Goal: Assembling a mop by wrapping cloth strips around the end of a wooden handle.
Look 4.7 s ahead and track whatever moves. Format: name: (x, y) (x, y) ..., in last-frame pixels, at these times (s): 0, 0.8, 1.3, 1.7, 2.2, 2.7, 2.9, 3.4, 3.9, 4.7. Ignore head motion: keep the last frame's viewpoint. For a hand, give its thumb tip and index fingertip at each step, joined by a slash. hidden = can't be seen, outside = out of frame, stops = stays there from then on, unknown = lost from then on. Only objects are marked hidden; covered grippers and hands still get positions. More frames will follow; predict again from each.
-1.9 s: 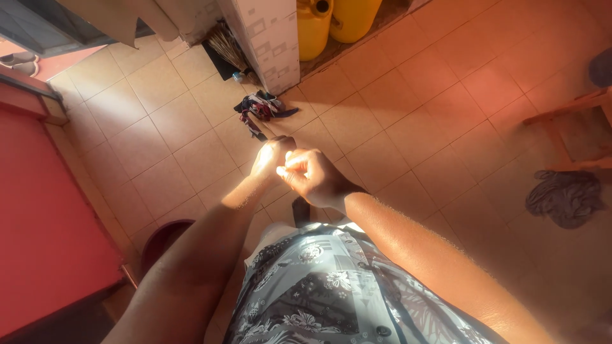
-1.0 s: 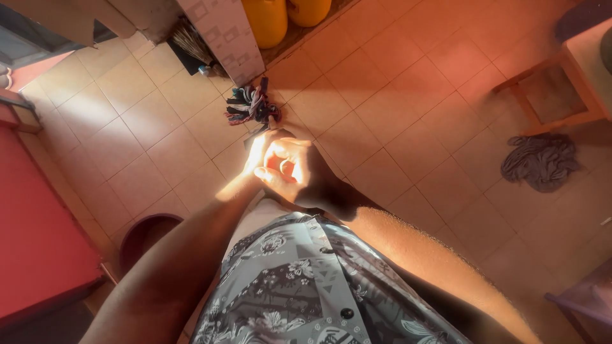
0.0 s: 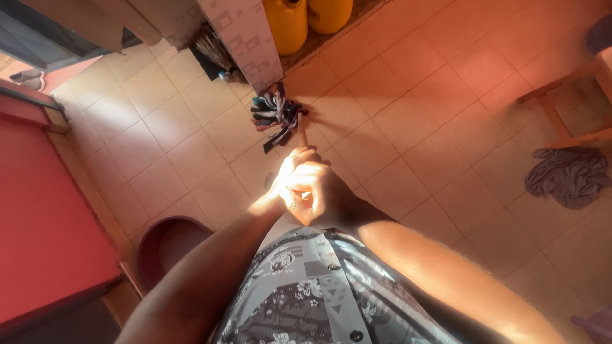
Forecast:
wooden-handled mop with cloth strips: (296, 121) (282, 98) (283, 104) (279, 106) (278, 108) (275, 104) (275, 106) (269, 118) (262, 111) (261, 111)
left hand: (319, 172)/(316, 163) (303, 161)/(305, 156) (319, 150)/(317, 143) (328, 162)/(327, 149) (328, 163)/(327, 155) (309, 172)/(302, 170) (310, 165)/(306, 164) (314, 173)/(312, 163) (277, 145)/(276, 152) (309, 158)/(303, 148)
right hand: (287, 191)/(286, 198) (272, 165)/(286, 171) (291, 130)/(301, 142) (295, 159)/(298, 161) (290, 169)/(294, 175) (281, 167)/(291, 172) (283, 164)/(289, 170) (289, 167)/(288, 172) (267, 158)/(276, 166) (280, 148)/(281, 156)

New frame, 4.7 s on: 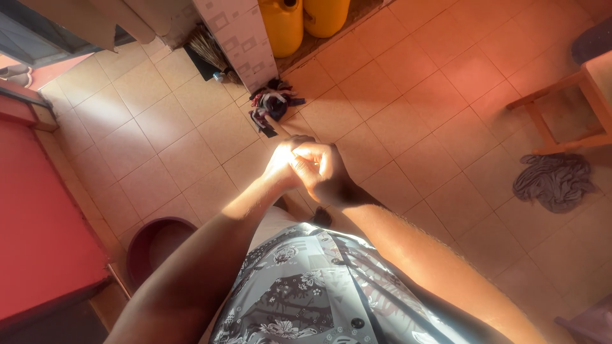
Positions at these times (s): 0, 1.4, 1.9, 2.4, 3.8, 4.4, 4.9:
wooden-handled mop with cloth strips: (273, 120) (265, 118) (264, 117) (258, 116) (218, 112) (210, 141) (212, 167)
left hand: (318, 166)/(312, 156) (307, 159)/(303, 149) (310, 164)/(306, 156) (305, 168)/(302, 157) (277, 147)/(269, 141) (283, 148)/(278, 148) (287, 161)/(281, 160)
right hand: (293, 158)/(294, 166) (281, 154)/(292, 160) (285, 157)/(291, 165) (281, 163)/(290, 172) (251, 141)/(256, 154) (289, 122)/(286, 142) (283, 96)/(299, 127)

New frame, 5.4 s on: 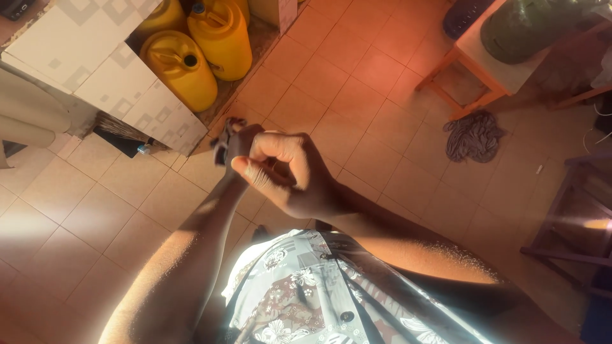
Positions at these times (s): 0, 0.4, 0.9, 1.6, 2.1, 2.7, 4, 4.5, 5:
wooden-handled mop with cloth strips: (229, 139) (252, 120) (224, 162) (200, 231) (222, 157) (247, 139) (219, 177) (247, 144) (235, 177)
left hand: (267, 148)/(261, 152) (279, 152)/(276, 151) (272, 172)/(271, 169) (266, 183)/(262, 189) (272, 157)/(266, 156) (302, 142)/(297, 142) (281, 153)/(273, 158) (302, 149)/(296, 152) (287, 170)/(284, 168)
right hand: (241, 163)/(263, 177) (262, 163)/(274, 171) (295, 150)/(297, 166) (264, 139)/(276, 161) (249, 163)/(271, 173) (286, 120)/(294, 136) (263, 134)/(273, 152) (264, 139)/(280, 158) (306, 132)/(307, 145)

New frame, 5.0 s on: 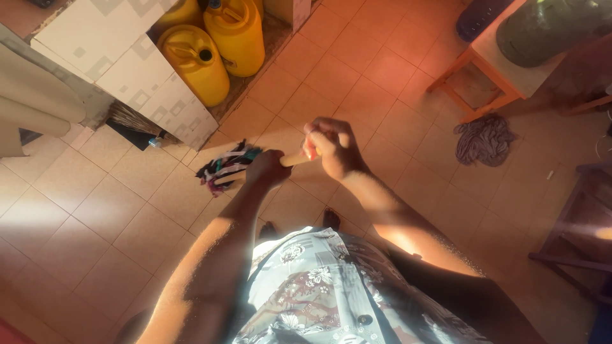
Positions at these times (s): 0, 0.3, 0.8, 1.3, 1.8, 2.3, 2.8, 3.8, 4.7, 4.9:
wooden-handled mop with cloth strips: (236, 170) (215, 203) (208, 166) (208, 155) (185, 192) (178, 224) (217, 127) (227, 153) (226, 173) (231, 149)
left hand: (289, 164)/(285, 163) (285, 175)/(280, 178) (273, 147)/(266, 148) (262, 165)/(253, 155) (242, 182)/(241, 177) (252, 179)/(249, 181) (280, 133)/(269, 139) (275, 166)/(275, 163) (291, 154)/(289, 156) (296, 149)/(294, 146)
right hand: (310, 126)/(311, 139) (300, 126)/(308, 149) (264, 138)/(273, 144) (245, 175)/(250, 179) (255, 161)/(255, 171) (254, 139)/(256, 154) (256, 157)/(259, 160) (293, 146)/(290, 153) (293, 122)/(289, 131) (288, 140)/(286, 145)

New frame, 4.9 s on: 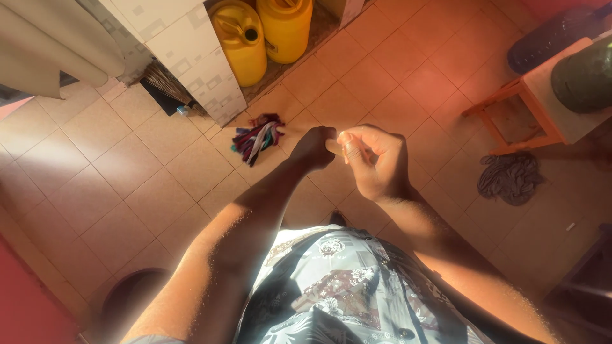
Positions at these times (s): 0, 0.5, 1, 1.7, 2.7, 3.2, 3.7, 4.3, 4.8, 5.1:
wooden-handled mop with cloth strips: (275, 134) (290, 150) (245, 200) (254, 134) (275, 118) (294, 131) (311, 132) (314, 139) (308, 137) (304, 131)
left hand: (334, 146)/(332, 143) (356, 152)/(352, 153) (326, 180)/(319, 178) (313, 159)/(308, 154) (316, 168)/(308, 165) (311, 150)/(316, 152) (302, 145)/(311, 154) (321, 165)/(316, 169) (320, 165)/(320, 164) (309, 146)/(308, 151)
right hand: (346, 137)/(341, 142) (396, 107)/(386, 122) (384, 117)/(376, 130) (313, 159)/(311, 163) (282, 179)/(292, 185) (301, 166)/(304, 169) (309, 185)/(317, 188) (320, 177)/(324, 186) (331, 174)/(328, 184) (330, 160)/(329, 169)

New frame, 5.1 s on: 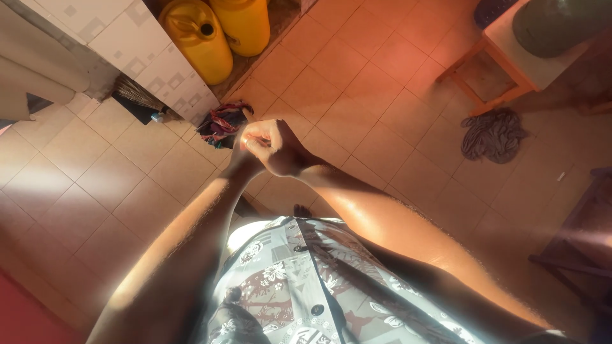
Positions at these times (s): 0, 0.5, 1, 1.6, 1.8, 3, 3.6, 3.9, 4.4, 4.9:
left hand: (259, 136)/(259, 142) (278, 151)/(279, 151) (280, 153)/(277, 151) (282, 157)/(278, 155) (279, 161)/(273, 158) (281, 157)/(273, 157) (276, 155)/(268, 157) (274, 155)/(269, 154) (281, 146)/(276, 149) (282, 148)/(282, 149)
right hand: (245, 142)/(249, 152) (250, 144)/(250, 154) (253, 147)/(253, 156) (250, 155)/(252, 164) (249, 162)/(251, 171) (245, 162)/(247, 169) (233, 152)/(247, 163) (233, 163)/(256, 172) (246, 147)/(255, 158) (247, 154)/(264, 162)

